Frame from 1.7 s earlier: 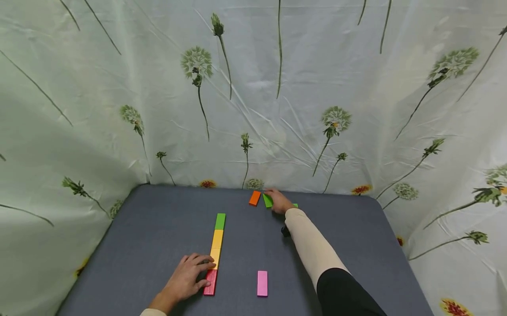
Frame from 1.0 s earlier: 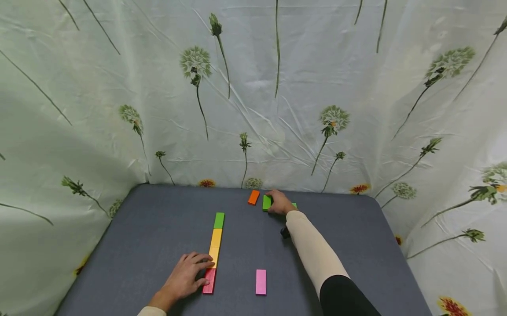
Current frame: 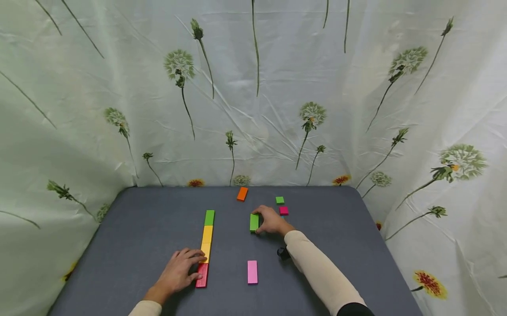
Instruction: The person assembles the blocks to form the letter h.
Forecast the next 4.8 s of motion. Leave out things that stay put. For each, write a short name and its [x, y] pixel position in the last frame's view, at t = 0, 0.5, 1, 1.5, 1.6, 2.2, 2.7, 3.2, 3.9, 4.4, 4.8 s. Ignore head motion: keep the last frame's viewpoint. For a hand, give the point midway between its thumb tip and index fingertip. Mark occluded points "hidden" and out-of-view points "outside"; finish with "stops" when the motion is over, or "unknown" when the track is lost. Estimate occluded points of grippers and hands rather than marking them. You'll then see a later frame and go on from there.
green rectangular block: [254, 222] [255, 234] [254, 241] [253, 245] [253, 245] [251, 249] stops
right hand: [251, 224] [252, 236] [251, 244] [250, 248] [250, 249] [248, 252] [247, 263] [247, 269] [246, 257] [245, 216] [240, 204]

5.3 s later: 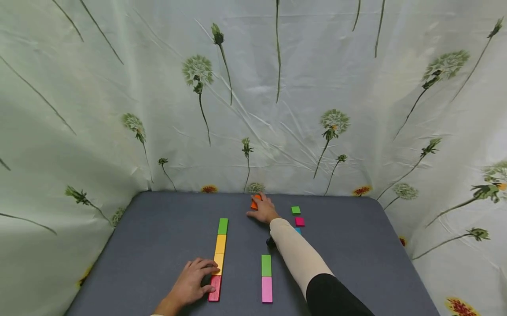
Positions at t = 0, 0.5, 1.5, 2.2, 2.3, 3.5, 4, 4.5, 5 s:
orange rectangular block: [256, 202] [260, 205] [258, 213] [256, 229] [256, 230] [242, 245] [236, 248] stops
right hand: [247, 206] [254, 209] [255, 214] [253, 231] [252, 233] [238, 247] [232, 249] stops

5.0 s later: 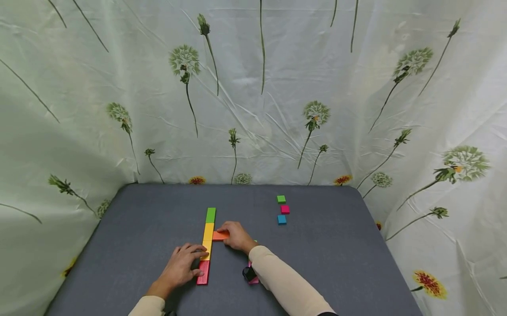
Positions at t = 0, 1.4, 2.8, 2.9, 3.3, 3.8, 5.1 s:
blue square block: [282, 219] hidden [282, 221] [282, 220] [276, 223] [263, 227] [237, 235]
right hand: [217, 238] [268, 218] [280, 222] [280, 222] [273, 225] [260, 229] [235, 238]

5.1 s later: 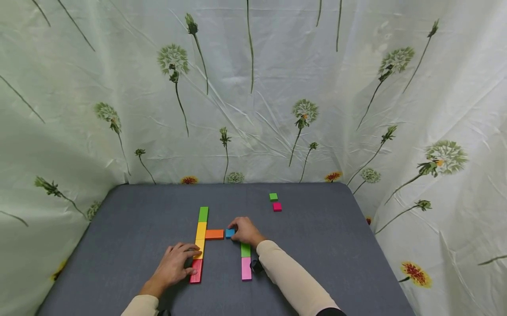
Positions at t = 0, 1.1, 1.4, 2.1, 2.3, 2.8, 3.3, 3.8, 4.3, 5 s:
magenta square block: [277, 206] [277, 206] [277, 206] [277, 206] [277, 206] [277, 206] [277, 206] [274, 209] [266, 218] [249, 227]
right hand: [227, 236] [225, 237] [224, 237] [249, 218] [261, 212] [272, 208] [275, 209] [272, 211] [263, 222] [246, 230]

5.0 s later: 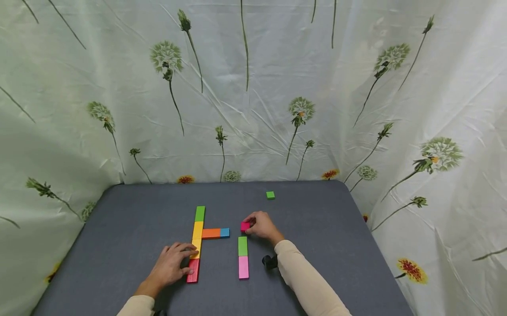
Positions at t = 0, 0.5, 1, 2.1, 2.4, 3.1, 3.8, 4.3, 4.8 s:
magenta square block: [246, 226] [236, 230] stops
green square block: [270, 195] [270, 195] [270, 195] [270, 195] [270, 195] [270, 194] [270, 196] [268, 201] [260, 217]
right hand: [242, 229] [233, 233] [232, 234] [230, 235] [236, 228] [265, 200] [266, 199] [263, 204] [255, 219]

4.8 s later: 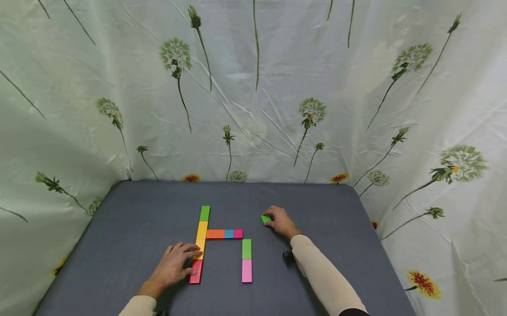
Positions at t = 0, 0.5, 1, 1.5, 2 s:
green square block: [266, 219] [259, 229] [253, 232] [249, 234] [249, 234]
right hand: [261, 222] [254, 232] [249, 235] stops

